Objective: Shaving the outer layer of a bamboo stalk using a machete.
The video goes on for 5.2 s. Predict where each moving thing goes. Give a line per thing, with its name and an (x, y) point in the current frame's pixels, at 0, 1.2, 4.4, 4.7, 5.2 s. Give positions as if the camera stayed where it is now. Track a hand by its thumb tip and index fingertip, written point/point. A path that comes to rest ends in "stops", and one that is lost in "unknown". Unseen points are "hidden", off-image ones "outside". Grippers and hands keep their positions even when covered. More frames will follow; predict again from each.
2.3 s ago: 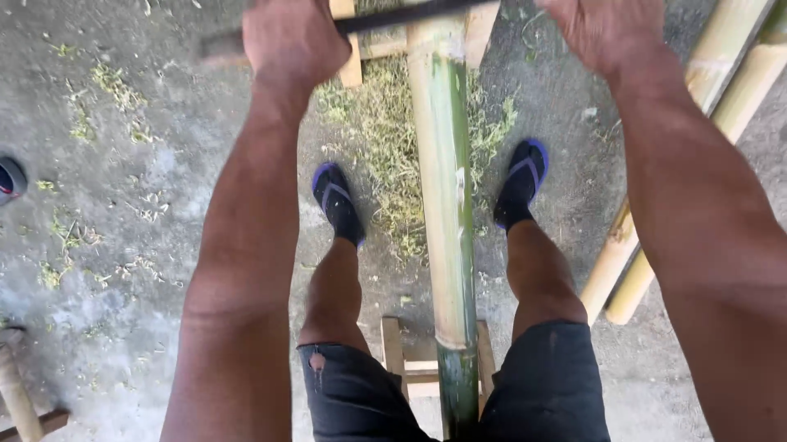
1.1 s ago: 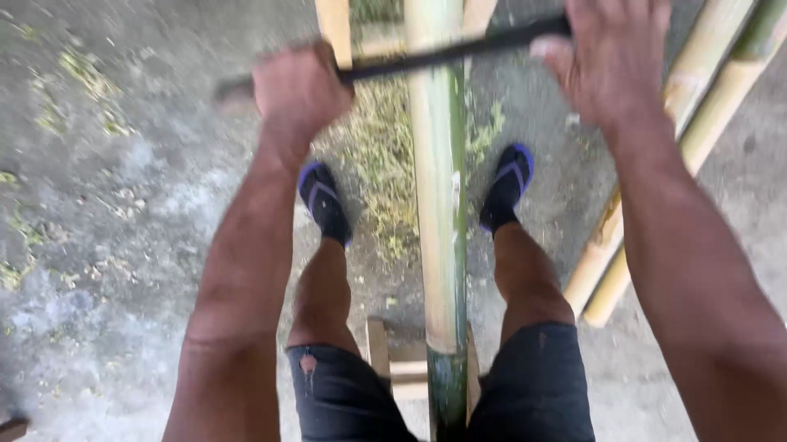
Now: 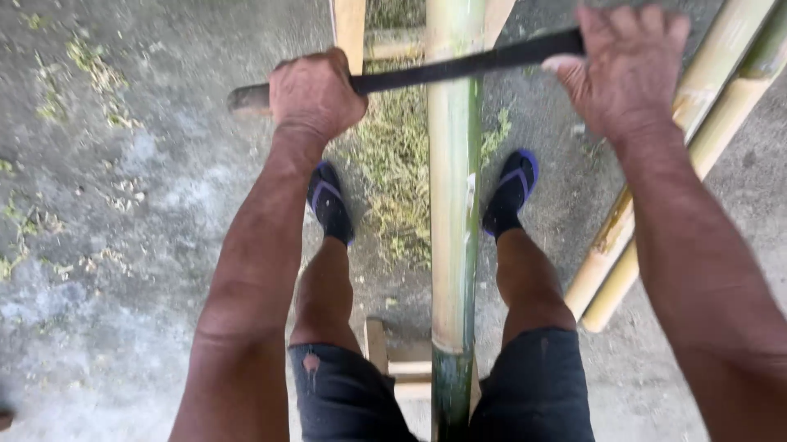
dark-bladed machete with wooden handle: (455, 69) (468, 102) (441, 38) (442, 30) (448, 45)
left hand: (351, 96)/(338, 94) (358, 130)/(350, 123) (377, 34)/(332, 38) (378, 55)/(338, 47) (372, 65)/(331, 72)
right hand: (532, 67)/(580, 14) (533, 102)/(583, 51) unknown

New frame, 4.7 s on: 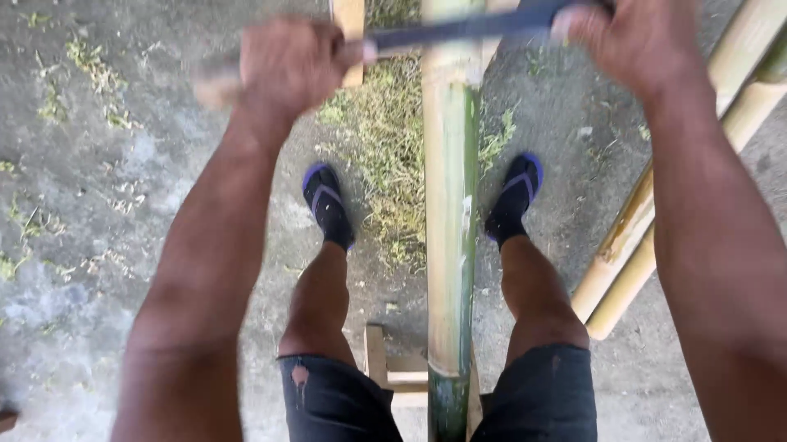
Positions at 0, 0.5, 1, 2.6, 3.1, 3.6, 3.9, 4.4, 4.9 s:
dark-bladed machete with wooden handle: (449, 31) (456, 46) (446, 42) (436, 29) (446, 70) (454, 62) (459, 137) (453, 86) (440, 79)
left hand: (380, 58)/(339, 48) (374, 68)/(332, 72) (374, 74)/(349, 73) (381, 48)/(343, 46) (378, 66)/(344, 47) (371, 91)/(335, 99) (361, 169)/(346, 153) (354, 95)/(336, 90) (346, 76)/(328, 81)
right hand: (563, 32)/(586, 29) (578, 30)/(604, 8) unknown

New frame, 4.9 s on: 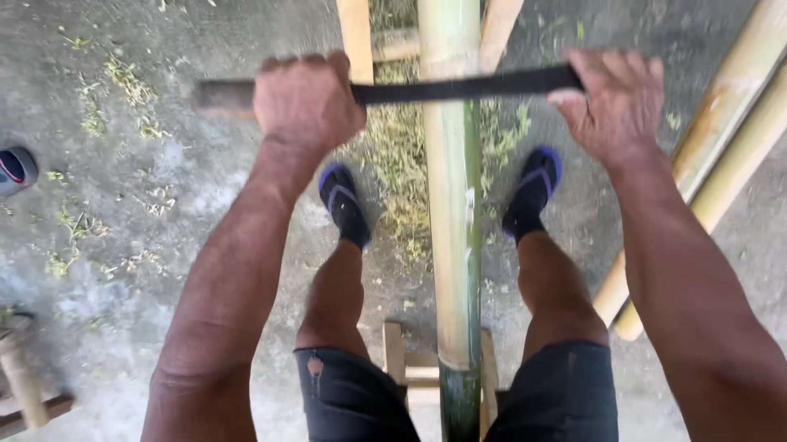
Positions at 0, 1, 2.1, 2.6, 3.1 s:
dark-bladed machete with wooden handle: (437, 90) (466, 122) (442, 40) (458, 73) (449, 49)
left hand: (348, 91)/(332, 97) (367, 112)/(353, 120) (370, 90)/(353, 60) (377, 94)/(353, 89) (378, 98)/(351, 96)
right hand: (554, 108)/(572, 68) (568, 115)/(608, 60) (577, 27)/(638, 27) (575, 76)/(618, 57) unknown

